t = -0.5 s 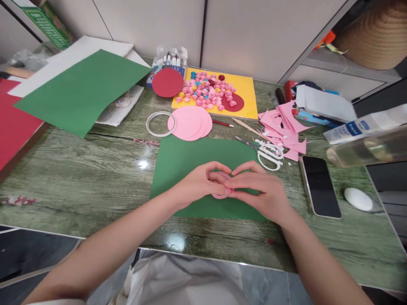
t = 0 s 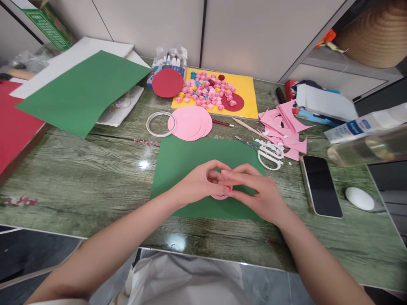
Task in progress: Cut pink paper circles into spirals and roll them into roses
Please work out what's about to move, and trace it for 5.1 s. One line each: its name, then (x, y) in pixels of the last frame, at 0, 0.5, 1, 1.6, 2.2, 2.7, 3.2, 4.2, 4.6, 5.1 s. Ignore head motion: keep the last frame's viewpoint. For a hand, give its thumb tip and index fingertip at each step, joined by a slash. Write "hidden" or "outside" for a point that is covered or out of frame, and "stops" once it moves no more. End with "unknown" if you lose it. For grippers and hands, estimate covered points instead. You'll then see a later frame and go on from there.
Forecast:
right hand: (228, 190)/(219, 174) (229, 186)/(222, 169) (230, 186)/(222, 176) (230, 184)/(225, 167) (232, 186)/(225, 173) (231, 185)/(223, 172) (229, 187)/(222, 173) (228, 187)/(220, 169) stops

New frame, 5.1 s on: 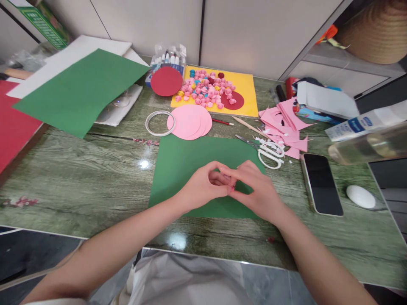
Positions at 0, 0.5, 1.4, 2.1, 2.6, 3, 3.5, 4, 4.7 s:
left hand: (234, 191)/(230, 178) (231, 193)/(231, 176) (232, 188)/(231, 173) (233, 188)/(230, 175) (234, 182)/(229, 170) (236, 185)/(229, 172) (236, 188)/(230, 173) (238, 193)/(233, 180) (233, 188)/(231, 174)

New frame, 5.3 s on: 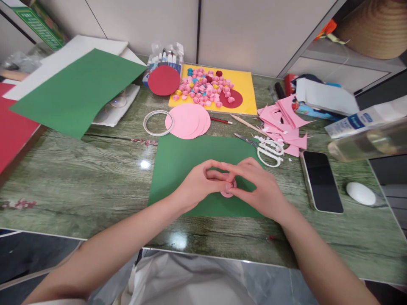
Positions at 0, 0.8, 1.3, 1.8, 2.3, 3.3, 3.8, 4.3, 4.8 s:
pink paper spiral rose: (228, 188) (230, 184) (228, 186) (231, 181) (229, 184) (228, 180) (228, 183) (230, 179) (228, 185)

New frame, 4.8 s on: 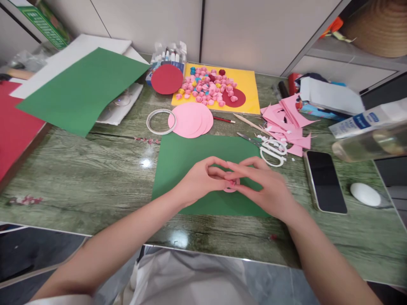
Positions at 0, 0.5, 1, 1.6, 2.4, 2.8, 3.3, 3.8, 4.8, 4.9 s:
left hand: (234, 186)/(231, 170) (234, 180)/(228, 167) (235, 186)/(231, 171) (234, 185)/(232, 173) (233, 190)/(233, 176) (235, 183)/(231, 171) (235, 192)/(232, 176) (235, 183)/(231, 170) (234, 180)/(230, 168) (234, 177)/(229, 168)
right hand: (233, 184)/(223, 165) (232, 179)/(228, 158) (232, 185)/(223, 166) (232, 183)/(224, 161) (230, 189)/(221, 165) (230, 180)/(221, 161) (231, 191)/(221, 167) (230, 182)/(225, 160) stops

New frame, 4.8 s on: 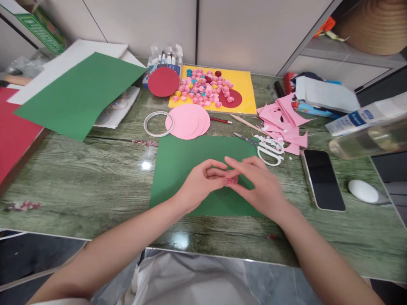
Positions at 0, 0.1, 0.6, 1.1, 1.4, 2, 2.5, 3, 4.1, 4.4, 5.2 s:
right hand: (229, 180)/(222, 158) (229, 178)/(222, 158) (233, 182)/(226, 157) (230, 178)/(228, 150) (231, 177)/(230, 149) (231, 181)/(226, 153) (230, 179)/(230, 150) (231, 184)/(230, 151) (231, 179)/(235, 148) (232, 179)/(234, 149) (232, 184)/(229, 152)

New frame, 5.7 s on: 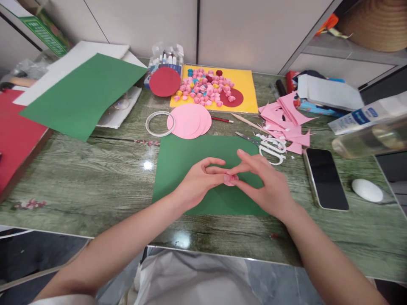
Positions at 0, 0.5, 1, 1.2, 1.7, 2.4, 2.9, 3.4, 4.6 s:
pink paper spiral rose: (231, 180) (231, 181) (230, 181) (230, 183) (230, 185) (231, 178) (229, 189) (231, 179) (232, 184)
left hand: (232, 178)/(226, 165) (233, 178)/(227, 166) (232, 179)/(226, 165) (233, 183)/(228, 167) (232, 187)/(228, 168) (231, 176)/(222, 165) (234, 191)/(230, 171) (233, 178)/(226, 166) (233, 183)/(228, 168)
right hand: (234, 178)/(237, 149) (233, 179)/(238, 146) (234, 179)/(239, 146) (233, 182)/(237, 148) (233, 185)/(237, 148) (233, 177)/(238, 148) (232, 187)/(231, 153) (234, 178)/(240, 148) (235, 185)/(235, 148)

